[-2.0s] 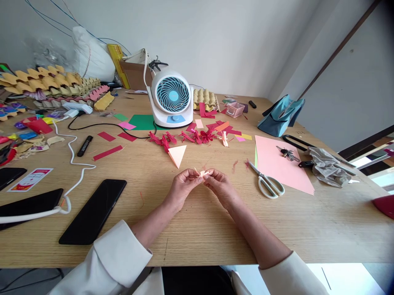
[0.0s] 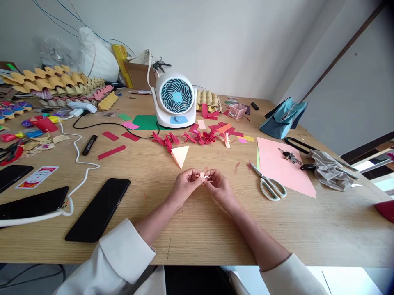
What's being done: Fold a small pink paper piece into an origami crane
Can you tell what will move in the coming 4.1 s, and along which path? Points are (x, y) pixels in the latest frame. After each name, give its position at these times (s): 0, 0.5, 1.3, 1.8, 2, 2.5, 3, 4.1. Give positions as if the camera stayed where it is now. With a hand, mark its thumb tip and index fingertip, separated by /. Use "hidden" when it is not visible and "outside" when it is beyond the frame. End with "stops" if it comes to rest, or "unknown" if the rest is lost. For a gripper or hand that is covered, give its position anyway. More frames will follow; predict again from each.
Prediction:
small pink paper crane: (203, 175) (204, 176) (212, 169) (211, 162) stops
folded pale pink paper triangle: (180, 155) (180, 155) (180, 155) (180, 155) (180, 155) (180, 155) (181, 154) (210, 171)
left hand: (207, 178)/(202, 179) (206, 178)/(200, 181) (196, 170)/(195, 167) (193, 171)/(195, 169) (193, 171)/(195, 170) (174, 159)/(173, 158) (180, 156)/(176, 161) (198, 174)/(200, 176)
right hand: (201, 181)/(205, 177) (203, 181)/(206, 176) (214, 171)/(217, 166) (225, 171)/(224, 165) (225, 172)/(223, 171) (222, 173)/(219, 174) (222, 173)/(218, 174) (227, 165)/(220, 167)

